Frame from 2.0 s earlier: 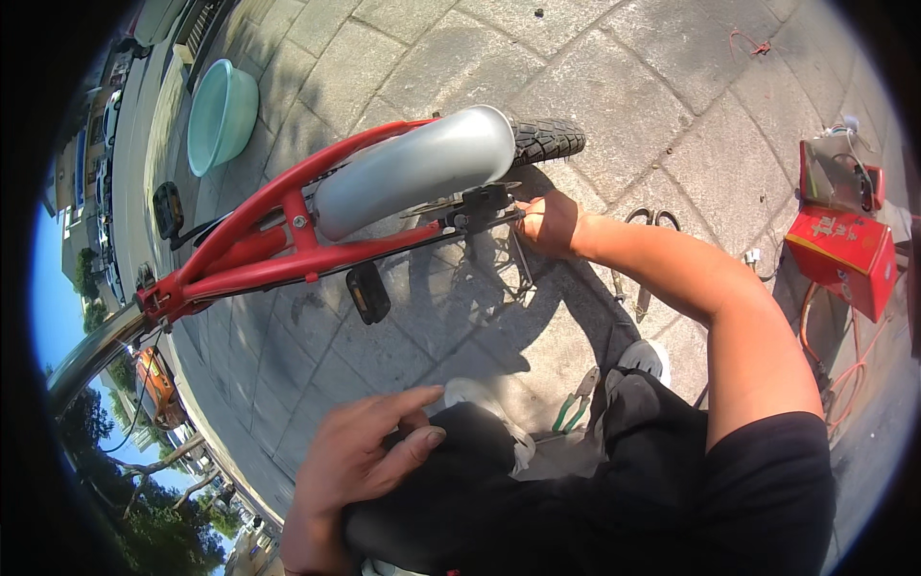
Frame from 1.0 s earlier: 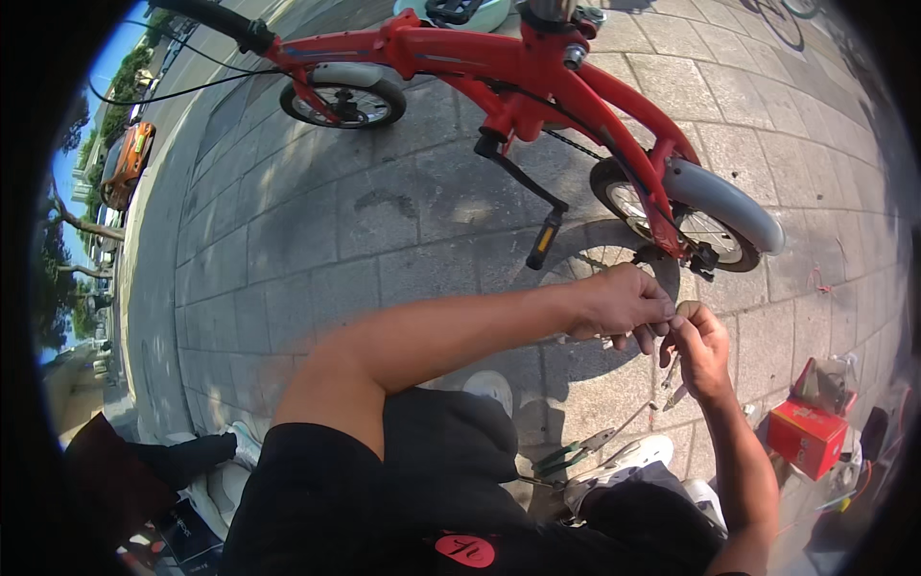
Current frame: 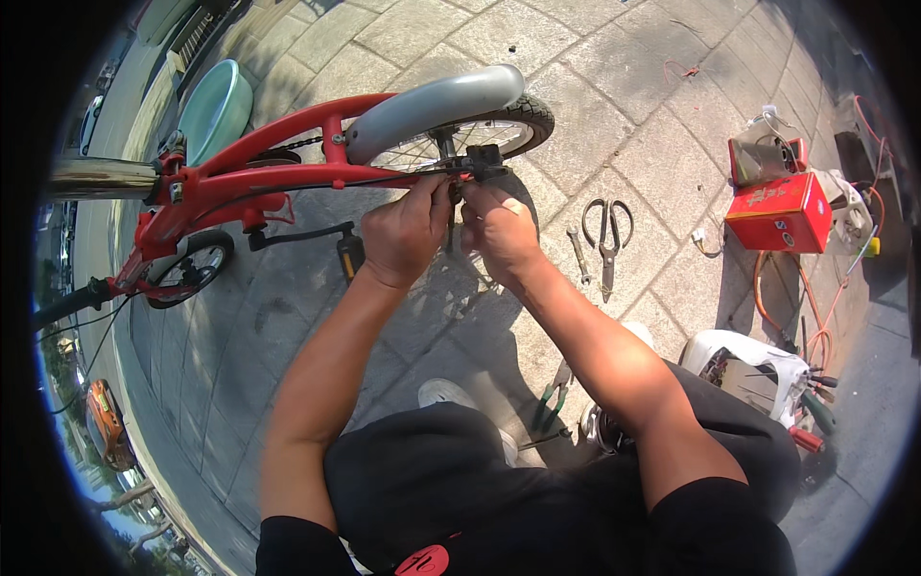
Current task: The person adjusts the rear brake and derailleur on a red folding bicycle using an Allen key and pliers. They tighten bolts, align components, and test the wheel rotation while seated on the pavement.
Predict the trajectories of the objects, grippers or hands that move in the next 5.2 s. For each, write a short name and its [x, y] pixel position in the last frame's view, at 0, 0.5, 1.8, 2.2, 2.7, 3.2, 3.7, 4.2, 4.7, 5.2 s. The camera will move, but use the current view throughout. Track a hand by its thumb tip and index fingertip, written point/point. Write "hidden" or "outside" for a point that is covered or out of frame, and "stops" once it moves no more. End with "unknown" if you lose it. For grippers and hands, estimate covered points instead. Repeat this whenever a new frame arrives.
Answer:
right hand: [468, 185]/[464, 200] [458, 178]/[452, 188] [458, 176]/[456, 187] [452, 177]/[446, 193] [455, 174]/[448, 190] [454, 178]/[452, 190] [455, 178]/[451, 186] [454, 178]/[447, 188] stops

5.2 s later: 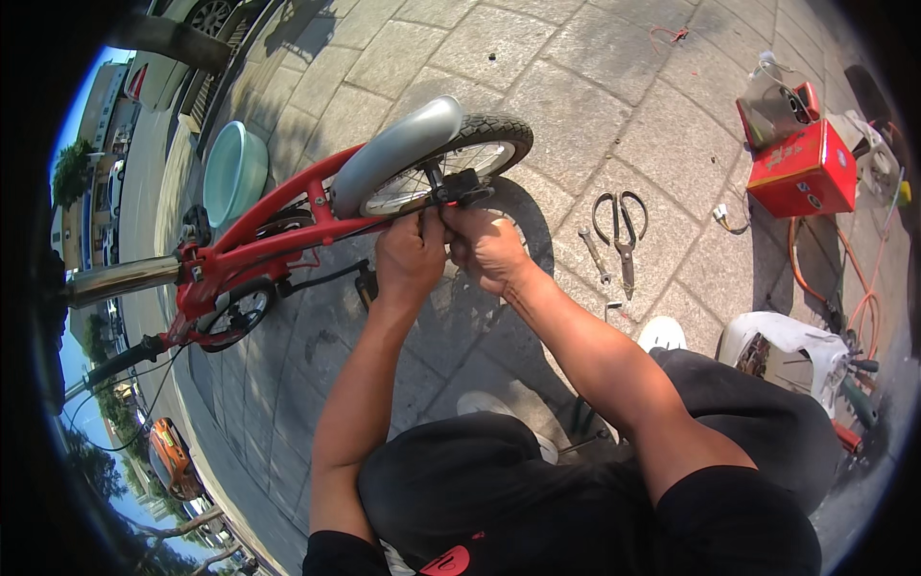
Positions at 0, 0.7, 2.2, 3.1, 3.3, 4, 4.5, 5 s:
left hand: [434, 210]/[439, 216] [436, 221]/[434, 208] [442, 235]/[436, 199] [441, 233]/[435, 207] [442, 229]/[436, 212] [447, 236]/[437, 208] [440, 233]/[434, 204] [426, 238]/[426, 226]

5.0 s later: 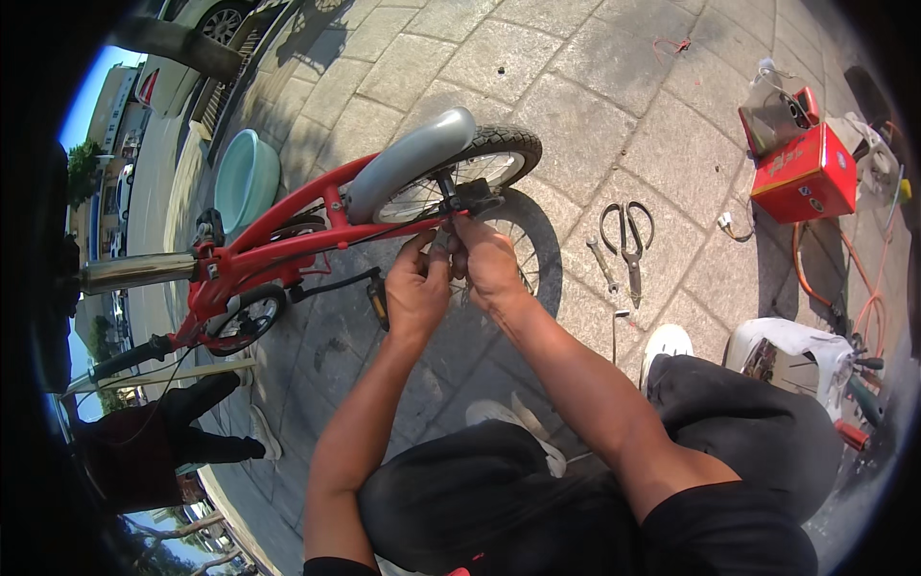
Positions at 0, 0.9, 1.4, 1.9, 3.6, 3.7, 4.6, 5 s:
black brake cable: [399, 226] [383, 232] [379, 235] [377, 236] [387, 238] stops
left hand: [438, 246]/[437, 235] [431, 233]/[440, 196] [448, 216]/[441, 189] [446, 219]/[446, 198] [436, 541]/[438, 552] [448, 547]/[448, 556] [435, 396]/[437, 399] [407, 407]/[416, 406]
right hand: [459, 214]/[445, 227] [460, 213]/[450, 223] [457, 218]/[445, 224] [458, 221]/[449, 223] [482, 344]/[491, 337] [511, 354]/[515, 345] [621, 440]/[633, 418] [576, 452]/[613, 435]

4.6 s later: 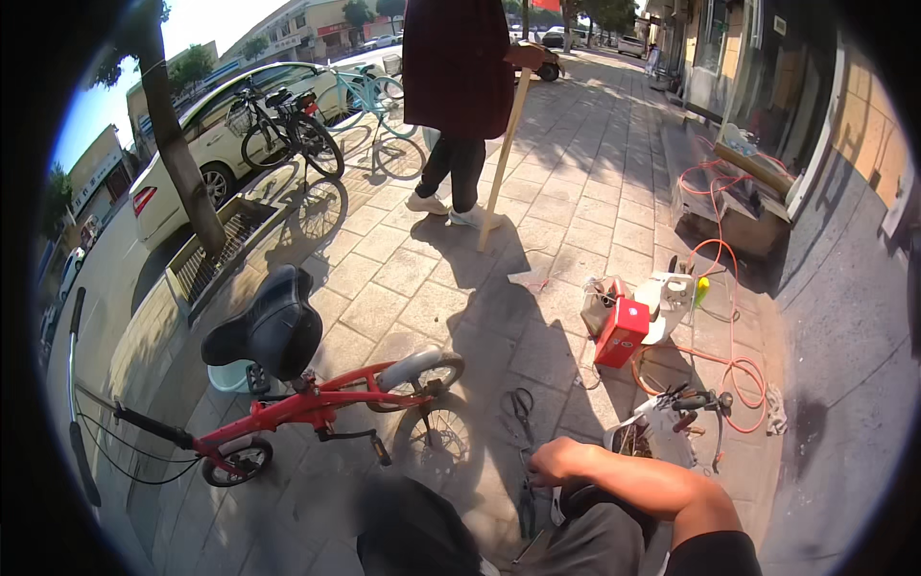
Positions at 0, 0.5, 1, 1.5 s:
left hand: [411, 515]/[411, 522] [391, 524]/[395, 529] [339, 519]/[349, 520] [441, 458]/[435, 464]
right hand: [535, 484]/[540, 477] [507, 472]/[525, 470] [488, 494]/[497, 486] [486, 487]/[485, 479]

